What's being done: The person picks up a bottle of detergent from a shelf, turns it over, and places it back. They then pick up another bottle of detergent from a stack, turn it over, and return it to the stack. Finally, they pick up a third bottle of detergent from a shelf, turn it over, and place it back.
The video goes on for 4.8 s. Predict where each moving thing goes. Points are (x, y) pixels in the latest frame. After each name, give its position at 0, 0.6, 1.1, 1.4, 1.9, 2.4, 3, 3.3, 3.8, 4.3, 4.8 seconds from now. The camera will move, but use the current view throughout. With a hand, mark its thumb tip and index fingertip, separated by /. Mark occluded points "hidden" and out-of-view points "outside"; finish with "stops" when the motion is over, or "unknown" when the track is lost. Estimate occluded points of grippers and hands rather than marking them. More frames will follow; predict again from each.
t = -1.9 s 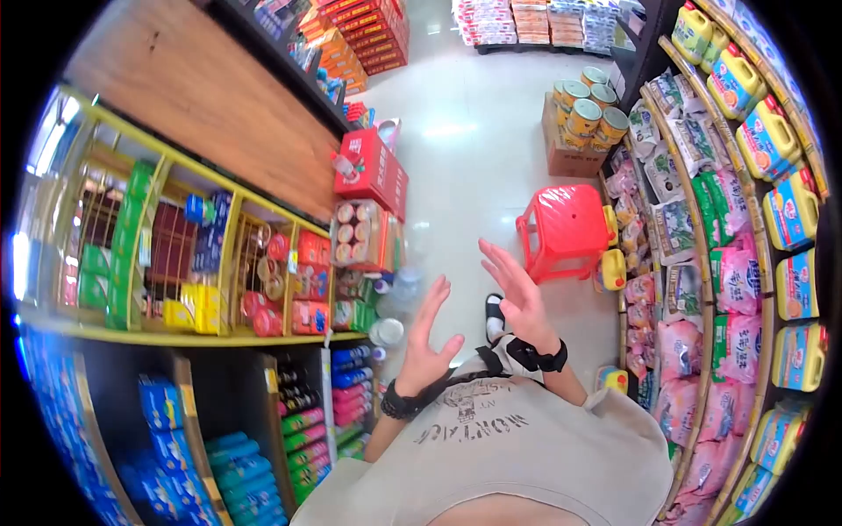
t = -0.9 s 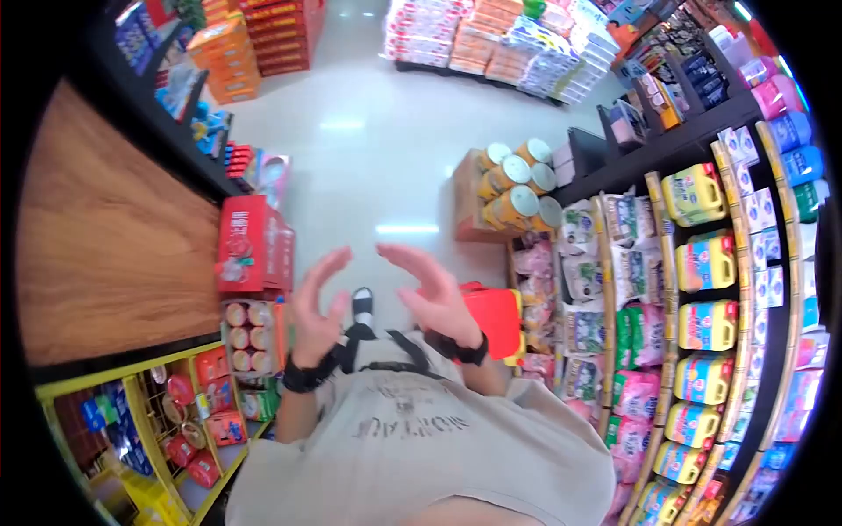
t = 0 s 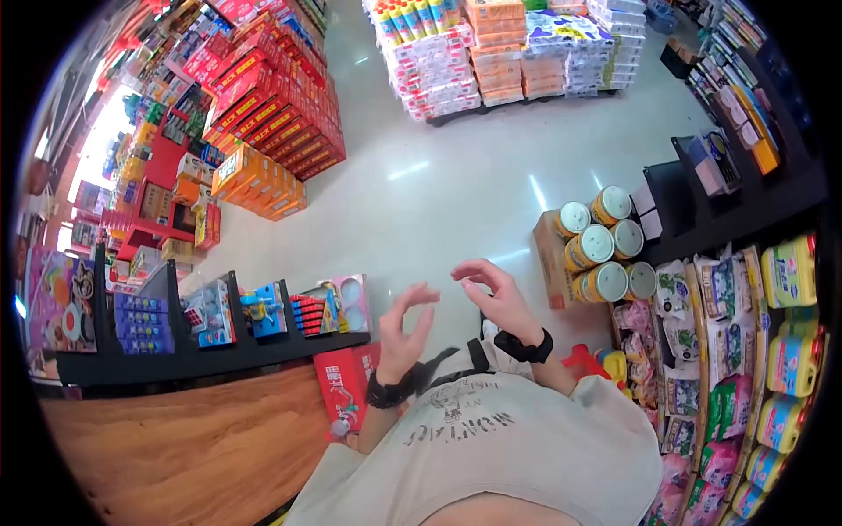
yellow detergent bottle with red cap and blue label: hidden (388, 28) (388, 28) (388, 28) (388, 28) (388, 28) (390, 27) (385, 30) (391, 40) (370, 59) (389, 91)
left hand: (429, 310)/(424, 284) (434, 168)/(434, 153) (376, 74)/(374, 64) (375, 62)/(373, 53) (376, 18)/(374, 12) (375, 11)/(372, 6) (380, 16)/(379, 11) (377, 17)/(379, 12) (381, 22)/(389, 18) (341, 16)/(358, 16) (371, 44)/(382, 40)
right hand: (464, 286)/(457, 271) (451, 168)/(447, 162) (390, 72)/(386, 70) (384, 59)/(381, 59) (384, 17)/(381, 18) (378, 9)/(377, 4) (372, 10)/(377, 8) (372, 9)/(378, 8) (382, 23)/(397, 21) (360, 51)/(380, 48) (390, 71)/(407, 78)

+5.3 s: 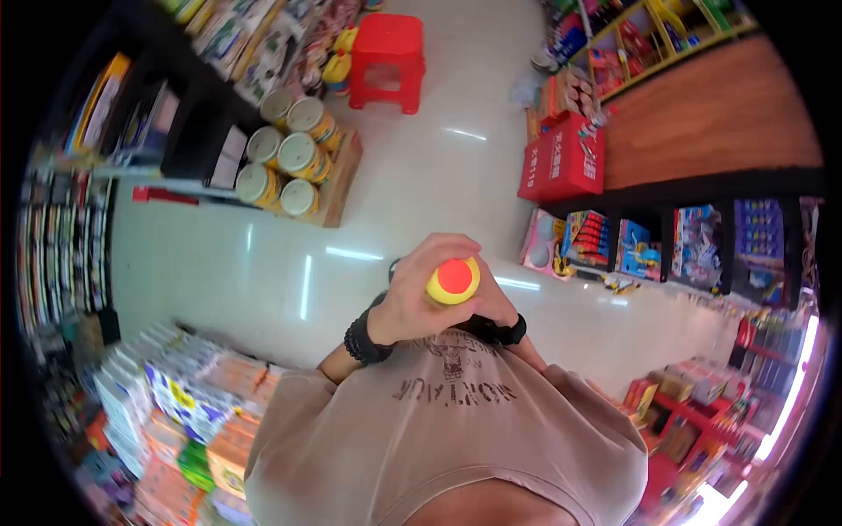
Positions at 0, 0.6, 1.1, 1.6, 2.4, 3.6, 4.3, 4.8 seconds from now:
yellow detergent bottle with red cap and blue label: (453, 280) (492, 102) (501, 46) outside outside outside outside outside
left hand: (477, 300)/(473, 252) (537, 80)/(534, 43) (525, 29)/(513, 13) outside outside outside outside outside
right hand: (436, 302)/(434, 248) (485, 99)/(486, 75) (501, 39)/(502, 29) outside outside outside outside outside

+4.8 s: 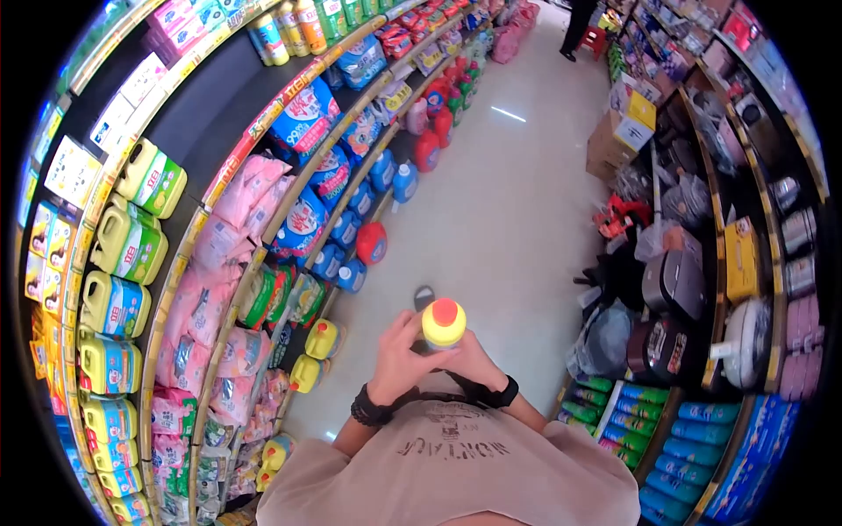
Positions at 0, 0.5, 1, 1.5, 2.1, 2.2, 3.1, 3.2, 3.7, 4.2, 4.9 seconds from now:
yellow detergent bottle with red cap and blue label: (442, 326) (393, 145) (333, 99) (286, 32) (279, 35) (276, 37) (283, 39) (283, 39) (283, 39) hidden hidden
left hand: (454, 350)/(435, 315) (403, 160)/(383, 143) (358, 112)/(335, 106) (306, 40)/(289, 41) (292, 39)/(272, 40) (291, 43)/(271, 44) (340, 130)/(333, 126) (324, 150)/(317, 147) (400, 275)/(389, 282) (416, 420)/(409, 428) outside
right hand: (423, 356)/(424, 324) (388, 193)/(392, 169) (344, 118)/(344, 100) (313, 51)/(313, 32) (293, 57)/(298, 39) (293, 59)/(297, 43) (329, 88)/(320, 90) (332, 108)/(324, 112) (380, 279)/(373, 293) (403, 427)/(405, 437) outside

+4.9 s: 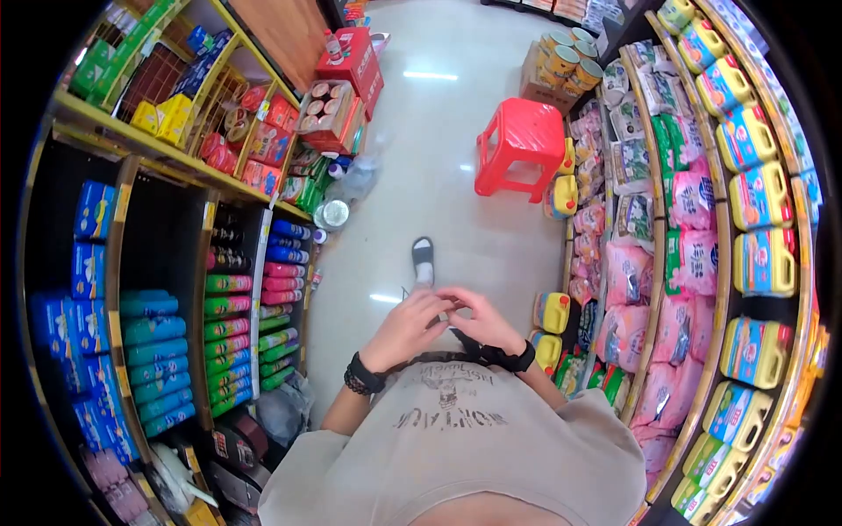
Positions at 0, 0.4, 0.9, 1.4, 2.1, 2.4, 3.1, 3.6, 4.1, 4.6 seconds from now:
left hand: (443, 326)/(451, 307) (414, 138)/(423, 124) (440, 36)/(444, 30) outside outside outside outside outside outside outside
right hand: (449, 317)/(436, 295) (420, 152)/(415, 141) (441, 54)/(437, 50) outside outside outside outside outside outside outside

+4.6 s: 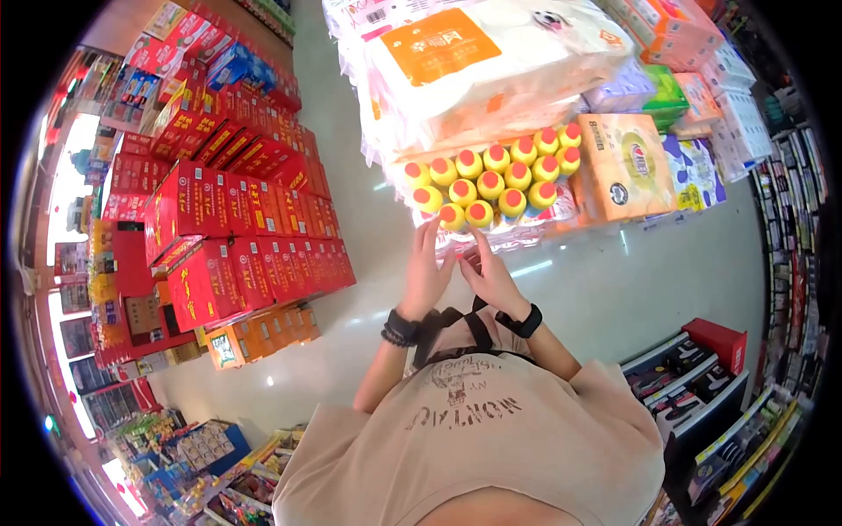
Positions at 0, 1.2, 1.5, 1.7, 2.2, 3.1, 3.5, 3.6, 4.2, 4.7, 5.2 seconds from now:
yellow detergent bottle with red cap and blue label: (451, 217) (438, 289) (440, 303) (456, 363) (490, 473) outside outside outside outside outside outside
left hand: (451, 252)/(439, 220) (425, 300)/(428, 279) (424, 319)/(434, 299) (451, 413)/(484, 393) (482, 517)/(518, 513) outside outside outside outside outside outside
right hand: (461, 262)/(467, 228) (424, 306)/(430, 269) (421, 324)/(431, 287) (443, 367)/(456, 335) (488, 494)/(505, 481) outside outside outside outside outside outside

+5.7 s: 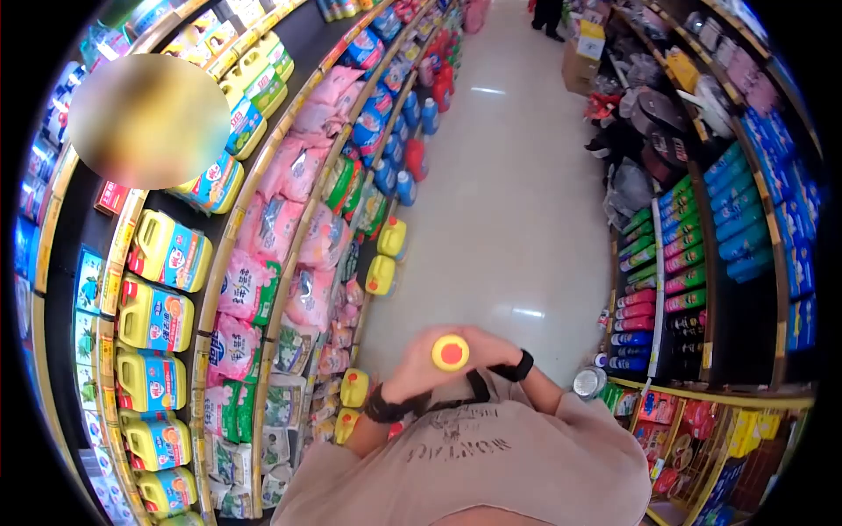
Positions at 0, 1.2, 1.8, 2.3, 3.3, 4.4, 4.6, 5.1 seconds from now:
yellow detergent bottle with red cap and blue label: (450, 352) (401, 98) (433, 44) (417, 23) outside stops
left hand: (469, 368)/(460, 335) (414, 87)/(407, 77) (447, 34)/(438, 27) (426, 16)/(418, 16) outside (388, 23)/(380, 22) (404, 32)/(398, 33) (444, 43)/(438, 46)
right hand: (443, 373)/(429, 345) (404, 115)/(402, 101) (438, 61)/(438, 52) (421, 34)/(417, 25) outside (388, 14)/(383, 14) (403, 28)/(400, 30) (442, 45)/(440, 49)

